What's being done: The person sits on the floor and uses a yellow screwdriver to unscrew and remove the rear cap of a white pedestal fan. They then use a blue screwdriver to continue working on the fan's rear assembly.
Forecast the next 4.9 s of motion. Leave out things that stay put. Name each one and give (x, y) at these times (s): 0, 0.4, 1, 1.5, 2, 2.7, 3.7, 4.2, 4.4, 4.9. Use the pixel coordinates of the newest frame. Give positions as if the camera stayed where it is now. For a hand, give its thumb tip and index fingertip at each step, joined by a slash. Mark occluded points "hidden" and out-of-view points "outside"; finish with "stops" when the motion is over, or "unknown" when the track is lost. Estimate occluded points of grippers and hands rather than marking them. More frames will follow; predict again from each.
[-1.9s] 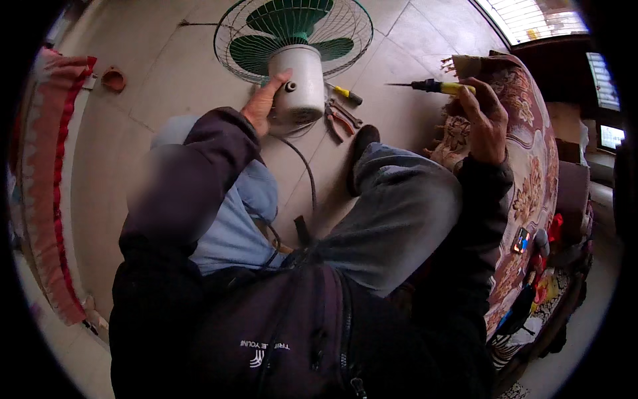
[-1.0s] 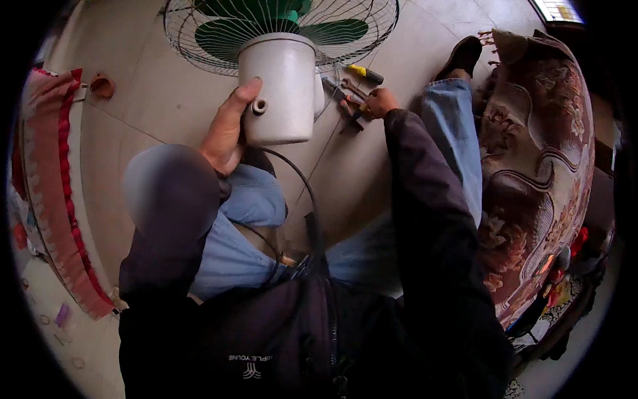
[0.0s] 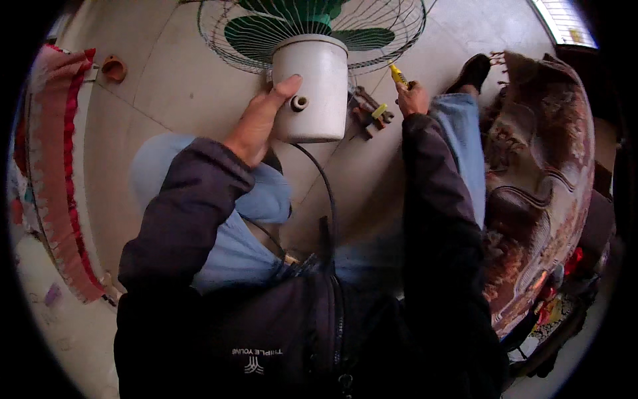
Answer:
large yellow screwdriver with black grip: (398, 76) (535, 138) (415, 283) (343, 176) (173, 299) (104, 327) (117, 333) (134, 300) (117, 340) (119, 336)
left hand: (294, 76)/(307, 82) (292, 64)/(304, 75) (303, 238)/(303, 227) (286, 112)/(283, 102) (308, 115)/(288, 87) (309, 110)/(301, 91) stops
right hand: (398, 82)/(407, 87) (539, 93)/(538, 95) (583, 68)/(550, 52) (580, 83)/(555, 58) (503, 120)/(538, 36) (339, 100)/outside (318, 125)/(304, 7) (250, 90)/outside (357, 88)/outside (346, 85)/outside

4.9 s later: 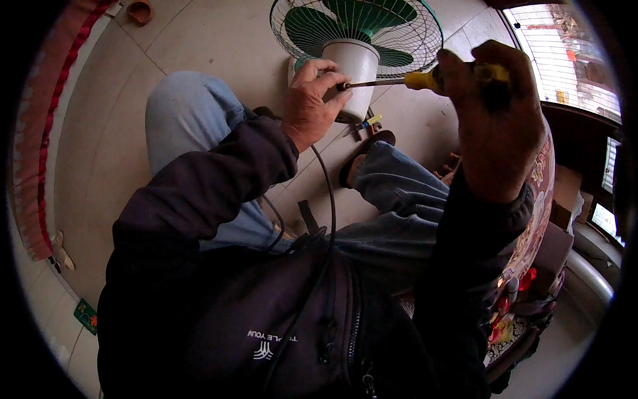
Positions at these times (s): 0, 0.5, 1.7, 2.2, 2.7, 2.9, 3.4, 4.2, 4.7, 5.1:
large yellow screwdriver with black grip: (419, 81) (415, 80) (424, 78) (412, 77) (422, 75) (412, 73) (418, 75) (408, 72) (416, 77) (417, 76)
right hand: (438, 69)/(473, 44) (437, 66)/(472, 37) (446, 60)/(478, 41) (433, 62)/(471, 29) (448, 64)/(476, 33) (436, 63)/(472, 28) (445, 67)/(480, 32) (433, 55)/(456, 10) (446, 59)/(468, 31) (446, 64)/(471, 36)

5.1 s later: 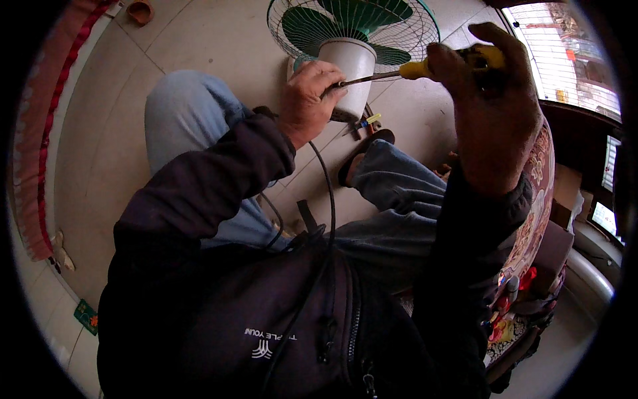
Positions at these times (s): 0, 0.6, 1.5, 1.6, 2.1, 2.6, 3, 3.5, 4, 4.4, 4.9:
large yellow screwdriver with black grip: (413, 71) (414, 74) (412, 75) (398, 75) (406, 72) (402, 77) (407, 79) (406, 80) (403, 78) (413, 72) (407, 72)
right hand: (442, 58)/(466, 30) (439, 61)/(465, 28) (438, 59)/(470, 23) (418, 50)/(452, 7) (429, 59)/(456, 22) (431, 67)/(455, 35) (433, 69)/(459, 35) (429, 71)/(457, 39) (426, 73)/(454, 36) (435, 58)/(467, 43) (423, 69)/(463, 44)

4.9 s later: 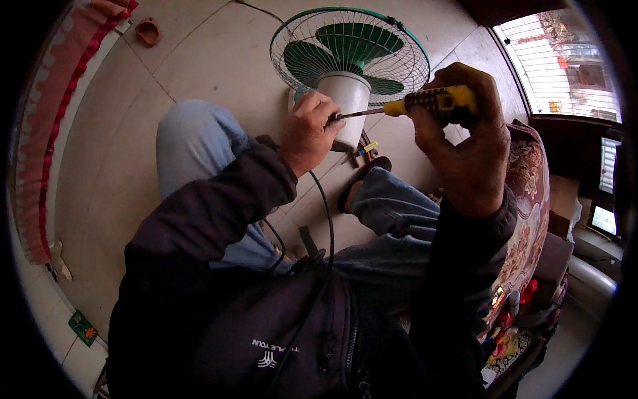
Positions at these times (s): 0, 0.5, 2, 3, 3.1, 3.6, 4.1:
right hand: (411, 104)/(447, 78) (415, 95)/(448, 75) (428, 94)/(456, 71) (422, 98)/(446, 70) (412, 102)/(436, 67) (401, 99)/(432, 58) (400, 75)/(435, 38)

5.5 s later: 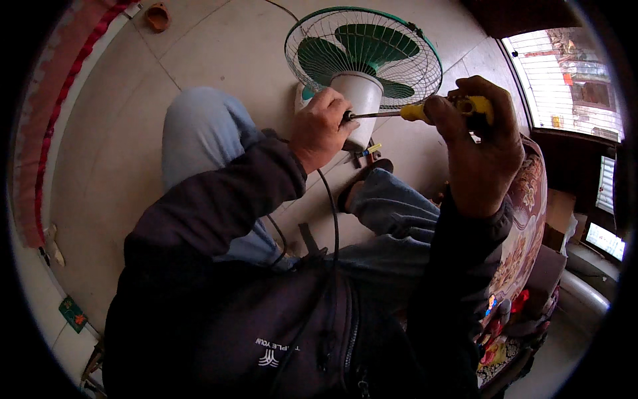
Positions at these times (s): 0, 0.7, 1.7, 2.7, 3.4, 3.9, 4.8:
right hand: (426, 104)/(460, 85) (427, 114)/(449, 74) (432, 112)/(449, 76) (426, 109)/(453, 74) (425, 106)/(456, 65) (423, 116)/(440, 89) (420, 106)/(448, 84)

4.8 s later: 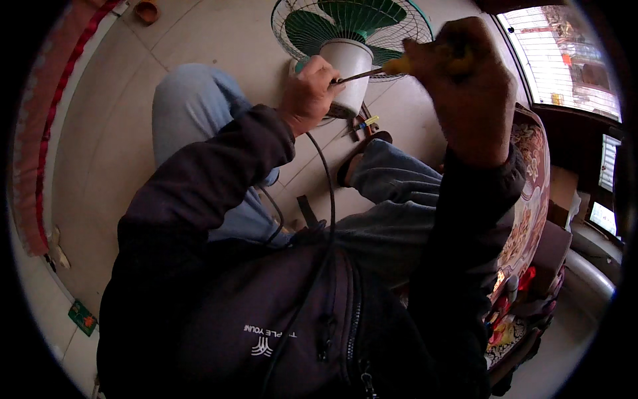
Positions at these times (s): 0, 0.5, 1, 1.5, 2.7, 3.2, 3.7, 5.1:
right hand: (408, 55)/(435, 34) (406, 43)/(442, 44) (406, 68)/(432, 38) (406, 59)/(430, 31) (422, 57)/(448, 41) (416, 55)/(445, 28) (411, 53)/(436, 27) (422, 64)/(436, 41)

